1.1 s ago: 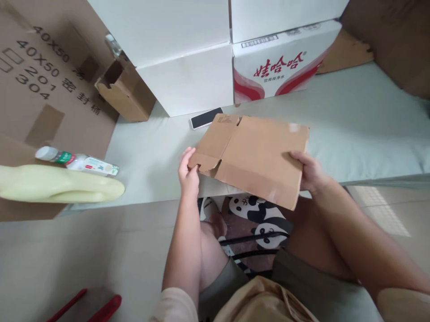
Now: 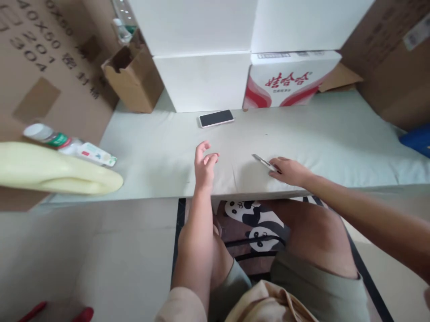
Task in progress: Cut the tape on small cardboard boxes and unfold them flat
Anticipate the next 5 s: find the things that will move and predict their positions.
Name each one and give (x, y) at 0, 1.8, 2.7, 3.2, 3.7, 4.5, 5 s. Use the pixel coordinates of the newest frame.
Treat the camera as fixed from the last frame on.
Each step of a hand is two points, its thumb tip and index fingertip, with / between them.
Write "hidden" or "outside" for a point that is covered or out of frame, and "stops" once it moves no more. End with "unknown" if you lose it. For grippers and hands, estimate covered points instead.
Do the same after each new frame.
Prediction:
white utility knife: (267, 164) (116, 88) (203, 118) (301, 152) (300, 150) (298, 147) (303, 146)
small brown cardboard box with taped bottom: (133, 79) (112, 90) (183, 125) (244, 155) (248, 151) (228, 154) (238, 138)
left hand: (215, 155)/(208, 143) (159, 159)/(165, 158) (125, 174)/(130, 168) (201, 155)/(206, 151) (202, 146)/(208, 161) (194, 146)/(196, 142) (212, 153)/(215, 169)
right hand: (271, 172)/(270, 167) (115, 98)/(119, 89) unknown

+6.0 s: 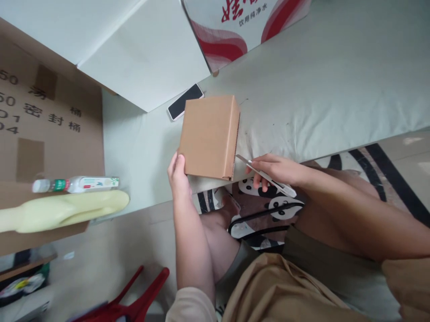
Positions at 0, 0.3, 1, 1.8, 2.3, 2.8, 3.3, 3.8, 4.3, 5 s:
white utility knife: (267, 177) (273, 181) (276, 196) (268, 186) (273, 187) (275, 199) (315, 190) (275, 119) (264, 111) (264, 111)
small brown cardboard box with taped bottom: (210, 138) (210, 136) (212, 134) (211, 138) (211, 137) (215, 141) (220, 138) (219, 137) (215, 140) (215, 132)
left hand: (183, 152)/(184, 148) (185, 153)/(188, 150) (187, 154)/(189, 153) (187, 154)/(190, 152) (188, 153)/(190, 151) (191, 152)/(193, 149) (184, 153)/(191, 157) (183, 150)/(180, 149) (178, 155)/(164, 156) (183, 152)/(168, 151)
right hand: (248, 163)/(248, 175) (252, 167)/(250, 178) (252, 180)/(256, 189) (253, 174)/(254, 182) (253, 175)/(252, 182) (254, 184)/(252, 192) (274, 177)/(283, 186) (278, 124)/(280, 109) (237, 186)/(234, 157) (239, 169)/(238, 158)

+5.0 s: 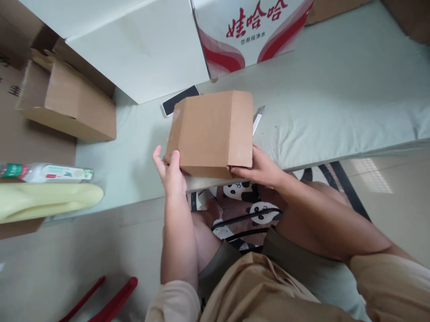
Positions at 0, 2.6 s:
right hand: (231, 169)/(230, 160) (271, 120)/(256, 130)

